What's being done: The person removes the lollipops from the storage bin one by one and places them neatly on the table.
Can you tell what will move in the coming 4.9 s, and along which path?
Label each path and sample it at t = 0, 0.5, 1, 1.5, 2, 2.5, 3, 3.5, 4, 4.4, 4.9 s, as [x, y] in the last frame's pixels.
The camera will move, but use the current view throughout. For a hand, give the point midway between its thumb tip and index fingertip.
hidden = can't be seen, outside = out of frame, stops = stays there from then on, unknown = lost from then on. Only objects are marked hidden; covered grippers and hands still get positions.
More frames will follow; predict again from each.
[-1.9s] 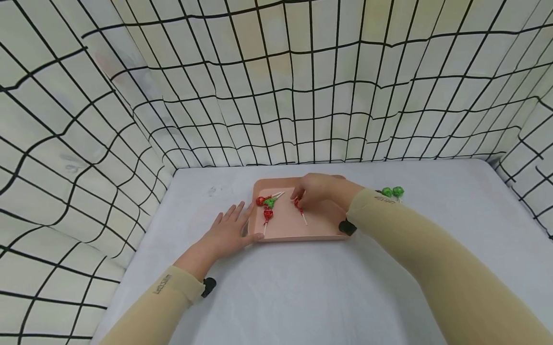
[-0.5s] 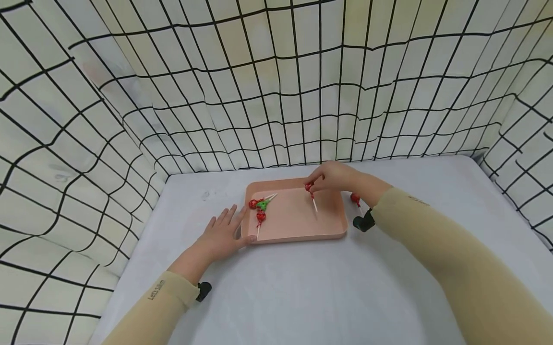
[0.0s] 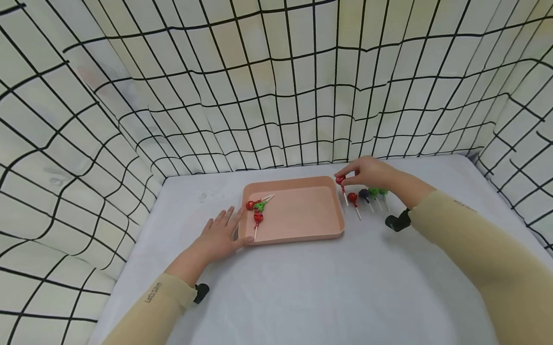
red lollipop: [342, 185] [390, 187] [397, 191] stops
right hand: [328, 182] [374, 183] [380, 187] [377, 188] [377, 182] [362, 181] [333, 182] [298, 186] [275, 196] [260, 207] [249, 217]

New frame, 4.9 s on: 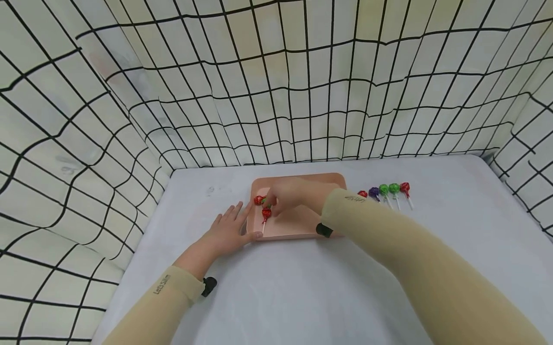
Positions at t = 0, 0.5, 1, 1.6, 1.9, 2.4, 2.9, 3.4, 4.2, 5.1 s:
red lollipop: [265, 217] [266, 218] [270, 218] [280, 216] [279, 217] [279, 218] [280, 216] [289, 207] [325, 187] [400, 186]
right hand: [257, 212] [256, 217] [259, 217] [268, 211] [265, 209] [265, 213] [266, 211] [276, 202] [311, 184] [384, 182]

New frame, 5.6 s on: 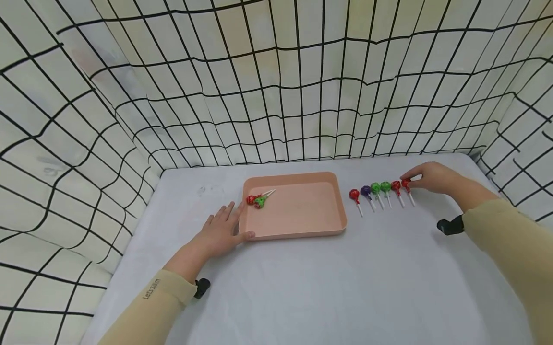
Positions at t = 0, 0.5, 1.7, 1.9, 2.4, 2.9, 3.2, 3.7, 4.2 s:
right hand: [391, 183] [390, 181] [346, 174] [331, 175] [291, 181] [265, 195] [256, 199] [248, 207] [257, 205]

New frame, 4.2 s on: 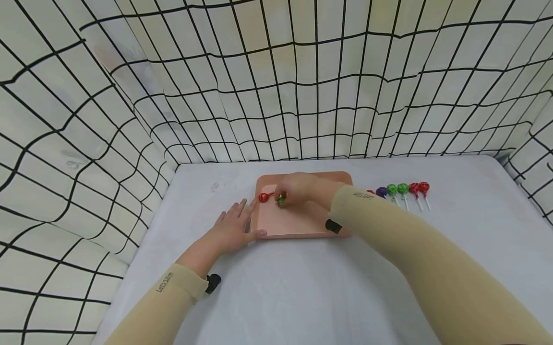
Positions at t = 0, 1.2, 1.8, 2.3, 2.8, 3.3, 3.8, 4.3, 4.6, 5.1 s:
green lollipop: [282, 199] [290, 198] [296, 200] [302, 202] [310, 196] [330, 186] [370, 180] [425, 184] [436, 185] [436, 189]
right hand: [269, 203] [277, 196] [281, 201] [286, 202] [294, 193] [314, 182] [352, 177] [405, 178] [417, 180] [417, 185]

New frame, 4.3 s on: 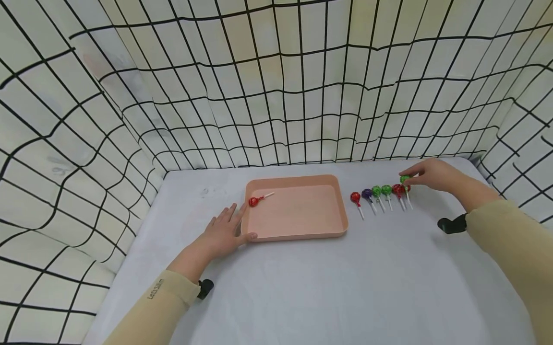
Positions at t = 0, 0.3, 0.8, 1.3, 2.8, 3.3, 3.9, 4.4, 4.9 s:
green lollipop: [405, 184] [415, 185] [416, 189] stops
right hand: [388, 180] [398, 182] [399, 186] [398, 185] [364, 176] [331, 181] [290, 191] [266, 193] [255, 196]

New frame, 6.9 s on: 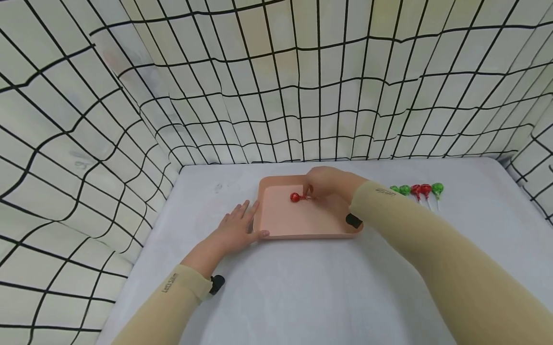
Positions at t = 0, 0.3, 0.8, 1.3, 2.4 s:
red lollipop: [298, 197] [298, 197] [296, 196] [297, 196] [321, 186]
right hand: [298, 195] [293, 191] [280, 195] [283, 199] [306, 182]

